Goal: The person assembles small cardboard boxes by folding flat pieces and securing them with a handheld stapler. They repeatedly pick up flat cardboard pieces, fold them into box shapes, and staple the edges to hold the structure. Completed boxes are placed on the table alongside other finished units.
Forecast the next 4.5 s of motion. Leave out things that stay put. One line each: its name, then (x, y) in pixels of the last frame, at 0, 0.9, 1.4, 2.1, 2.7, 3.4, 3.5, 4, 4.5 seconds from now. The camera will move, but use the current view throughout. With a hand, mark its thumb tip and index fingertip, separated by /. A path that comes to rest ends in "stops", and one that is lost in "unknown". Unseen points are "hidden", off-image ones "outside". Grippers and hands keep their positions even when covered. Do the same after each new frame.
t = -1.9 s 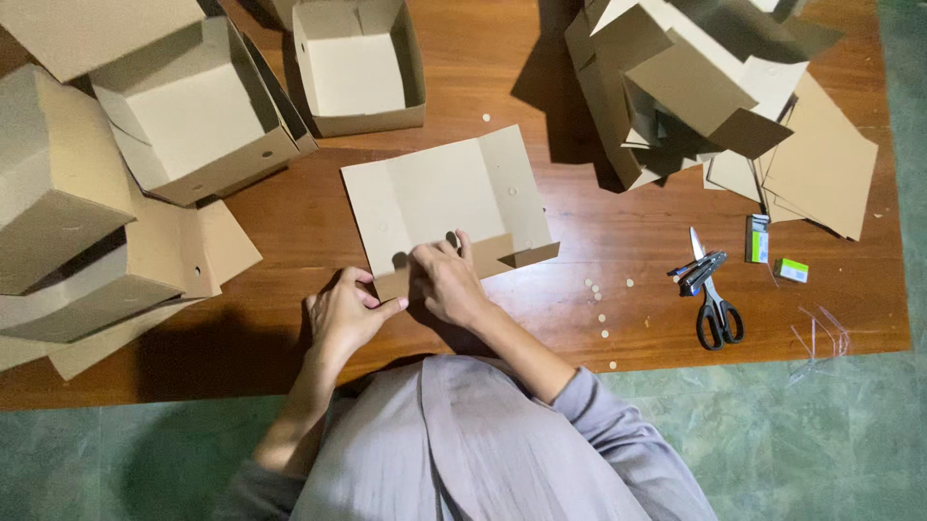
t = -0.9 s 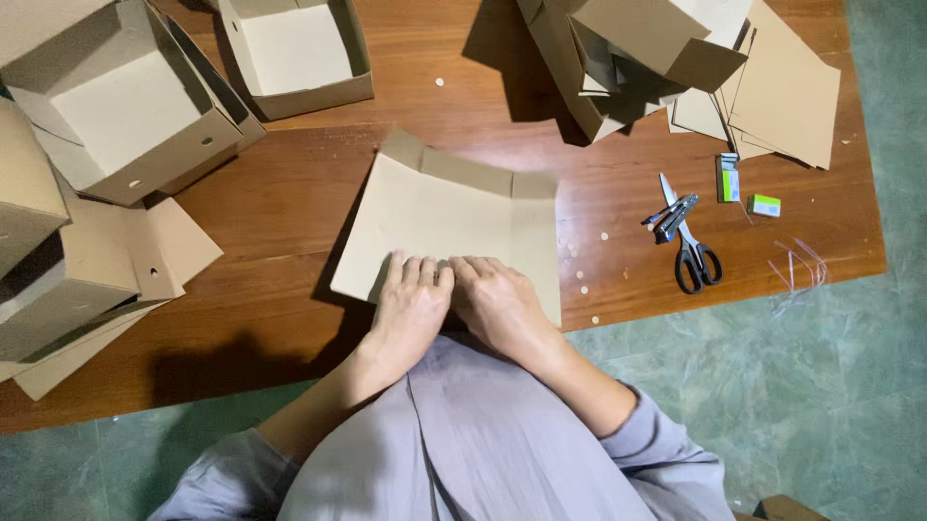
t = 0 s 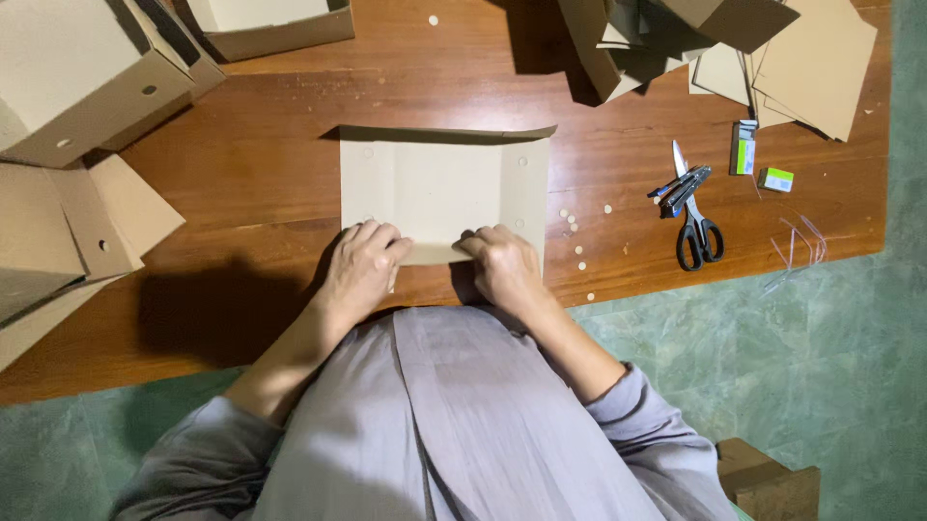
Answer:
folded brown cardboard box: (443, 192) (443, 204) (439, 213) (379, 223) (253, 217) (282, 212) (288, 211) (383, 161) (449, 145)
left hand: (394, 256)/(407, 242) (477, 248)/(481, 202) (466, 215)/(463, 214) (429, 243)/(448, 242) (400, 258)/(408, 234) (442, 289)/(438, 266) (439, 281)/(439, 263) (379, 218)/(384, 206) (439, 263)/(427, 206)
right hand: (478, 259)/(460, 246) (471, 231)/(505, 211) (543, 271)/(530, 248) (513, 283)/(509, 262) (478, 319)/(486, 296) (484, 274)/(515, 239) (470, 278)/(472, 261) (541, 241)/(557, 215) (434, 284)/(423, 230)

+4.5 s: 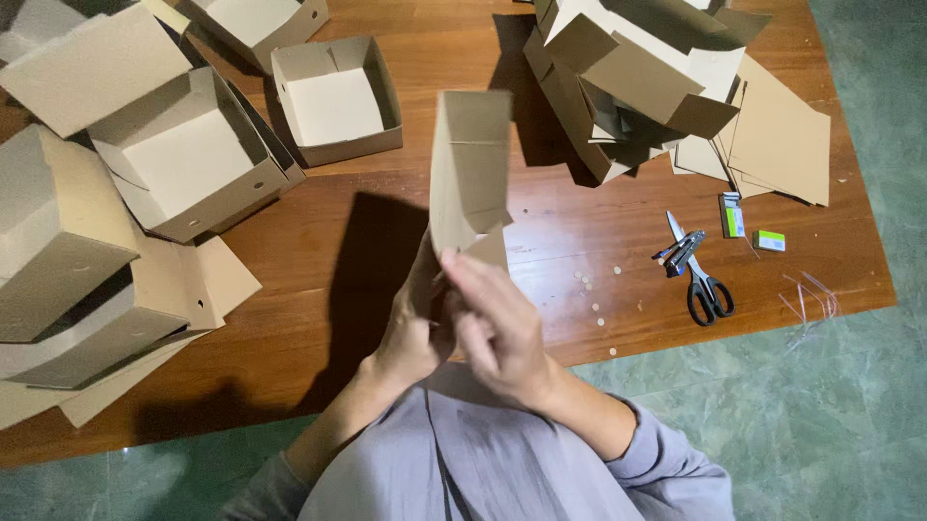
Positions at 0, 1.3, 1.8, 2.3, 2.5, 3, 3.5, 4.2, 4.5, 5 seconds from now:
folded brown cardboard box: (469, 203) (507, 228) (474, 261) (445, 248) (440, 248) (464, 223) (446, 234) (388, 315) stops
small blue and metal stapler: (681, 252) (681, 252) (681, 252) (681, 252) (663, 238) (643, 244) (459, 280) (525, 344) (503, 335) (477, 362)
left hand: (466, 297)/(454, 253) (434, 284)/(431, 261) (424, 273)/(395, 230) (422, 282)/(369, 215) (408, 276)/(366, 213) (449, 282)/(388, 189) (440, 284)/(371, 193) (407, 370)/(434, 297) (405, 380)/(434, 318) (412, 375)/(425, 330)
right hand: (463, 298)/(454, 255) (458, 269)/(489, 232) (448, 277)/(449, 266) (669, 245)/(666, 230) (671, 254)/(661, 227) (593, 256)/(606, 216) (428, 273)/(425, 248) (450, 349)/(472, 316) (469, 403)/(459, 314) (489, 423)/(447, 331)

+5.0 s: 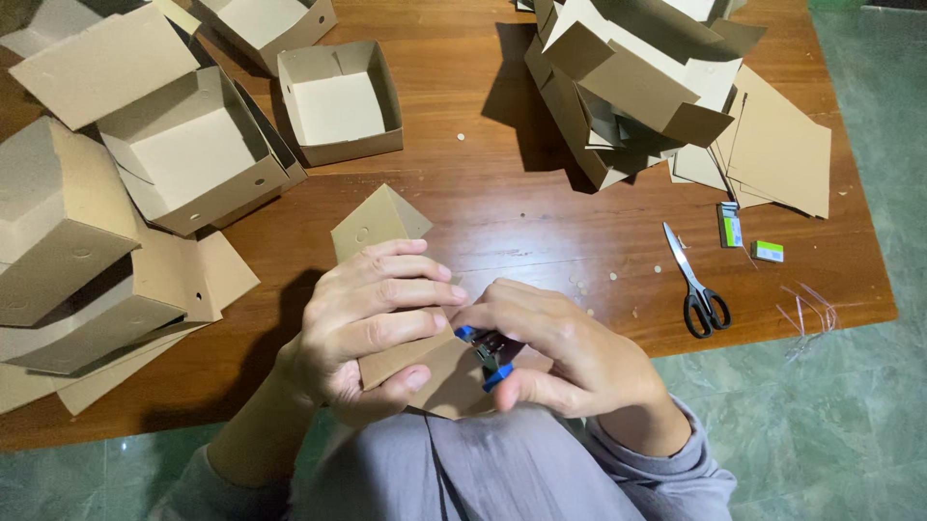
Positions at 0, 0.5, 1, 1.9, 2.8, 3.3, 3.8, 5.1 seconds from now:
folded brown cardboard box: (410, 304) (410, 296) (445, 261) (466, 240) (415, 263) (429, 314) (438, 316) (450, 261)
small blue and metal stapler: (488, 355) (473, 357) (427, 367) (471, 330) (458, 360) (500, 350) (478, 370) hidden
left hand: (426, 365)/(440, 323) (433, 359)/(447, 320) (363, 221)/(332, 156) (402, 320)/(422, 271) (408, 309)/(373, 191) (431, 350)/(464, 299) (449, 346)/(476, 317) (400, 241)/(378, 167)
right hand: (501, 410)/(459, 326) (462, 404)/(447, 333) (408, 392)/(428, 345) (489, 310)/(438, 311) (438, 390)/(439, 357) (486, 403)/(477, 344) (468, 414)/(459, 344) (438, 385)/(434, 363)

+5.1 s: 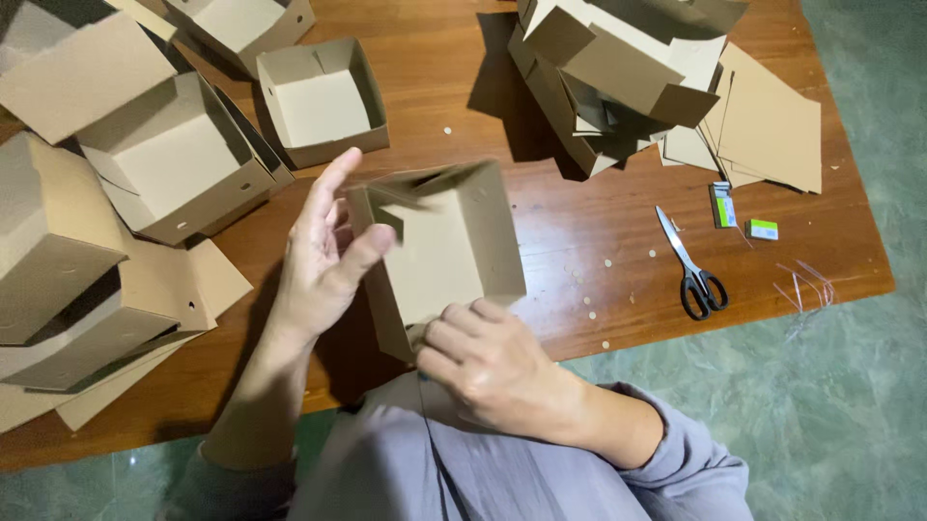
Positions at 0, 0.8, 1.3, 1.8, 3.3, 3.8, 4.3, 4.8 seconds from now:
folded brown cardboard box: (437, 253) (464, 239) (459, 239) (403, 166) (304, 75) stops
folded brown cardboard box: (626, 49) (626, 49) (626, 49) (626, 49) (529, 90) (475, 253) (504, 283) (456, 225)
small blue and metal stapler: hidden (480, 329) (471, 337) (471, 299) (563, 211) (508, 289) (617, 221) (506, 267)
left hand: (386, 234)/(362, 159) (407, 312)/(436, 262) (419, 320)/(461, 282) (383, 221)/(349, 177) (441, 249)/(405, 174) (482, 315)/(397, 195) (443, 349)/(458, 238) (465, 293)/(395, 227)
right hand: (433, 378)/(427, 356) (485, 308)/(452, 298) (470, 322)/(452, 306) (478, 276)/(452, 272) (536, 208)/(544, 213) (493, 320)/(467, 309) (560, 234)/(544, 187) (462, 271)/(467, 239)

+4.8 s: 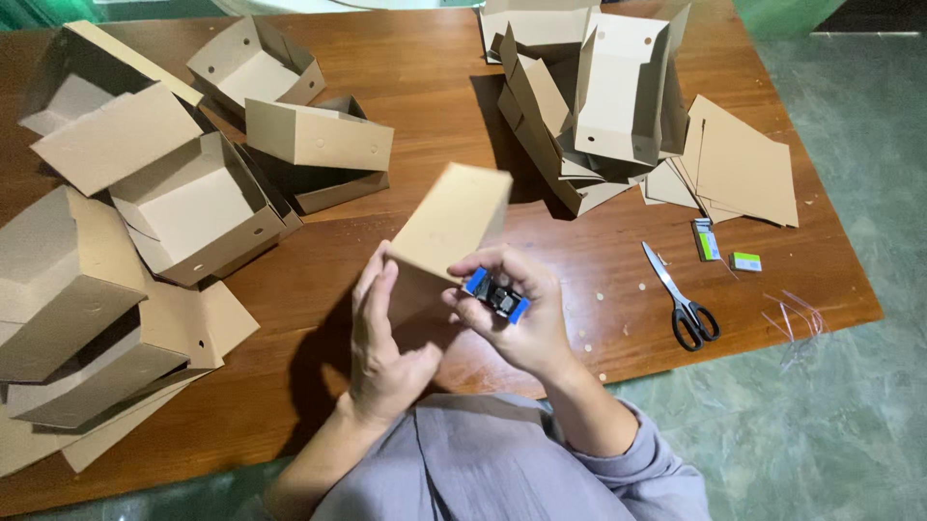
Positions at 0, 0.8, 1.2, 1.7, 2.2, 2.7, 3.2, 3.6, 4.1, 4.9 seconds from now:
folded brown cardboard box: (442, 253) (399, 315) (394, 313) (392, 310) (407, 277) (419, 272) (429, 272) (405, 241) (441, 247) (427, 267)
small blue and metal stapler: (497, 295) (515, 346) (491, 347) (458, 370) (430, 374) (448, 312) (475, 304) (444, 347) (446, 355) (531, 284)
left hand: (459, 321)/(393, 261) (415, 369)/(452, 320) (415, 370)/(451, 323) (423, 368)/(456, 327) (358, 263)/(320, 206) (398, 330)/(376, 245) (401, 344)/(385, 266) (404, 336)/(374, 280) (416, 353)/(419, 317) (395, 355)/(356, 274)
right hand: (456, 301)/(460, 271) (471, 361)/(474, 339) (466, 392)/(460, 332) (448, 413)/(449, 353) (409, 399)/(428, 352) (457, 333)/(435, 298) (494, 282)/(451, 282) (447, 341)/(426, 333) (447, 337)/(424, 323) (553, 252)/(524, 252)

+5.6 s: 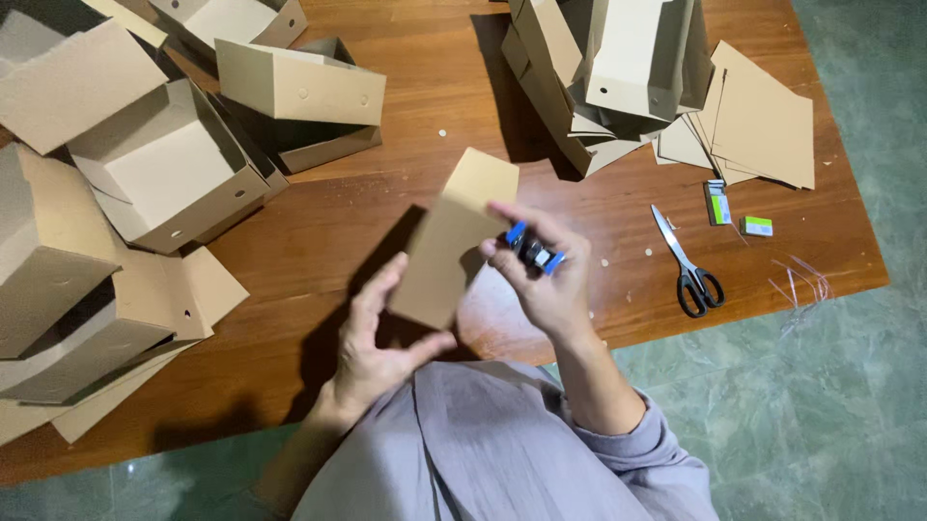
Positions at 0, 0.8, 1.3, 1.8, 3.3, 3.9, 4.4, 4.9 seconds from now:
folded brown cardboard box: (452, 243) (428, 303) (426, 298) (427, 294) (445, 236) (486, 205) (471, 210) (160, 88)
small blue and metal stapler: (533, 249) (496, 335) (464, 353) (464, 344) (465, 329) (463, 298) (463, 306) (456, 302)
left hand: (450, 338)/(397, 272) (434, 340)/(468, 296) (441, 340)/(474, 298) (447, 343)/(472, 283) (422, 320)/(433, 272) (467, 321)/(459, 292) (433, 299)/(446, 279) (201, 172)/(195, 159)
right hand: (485, 246)/(494, 206) (486, 382)/(479, 323) (455, 385)/(451, 322) (443, 366)/(457, 325) (462, 309)/(439, 305) (472, 293)/(458, 286) (475, 293)/(457, 279) (459, 280)/(444, 284)

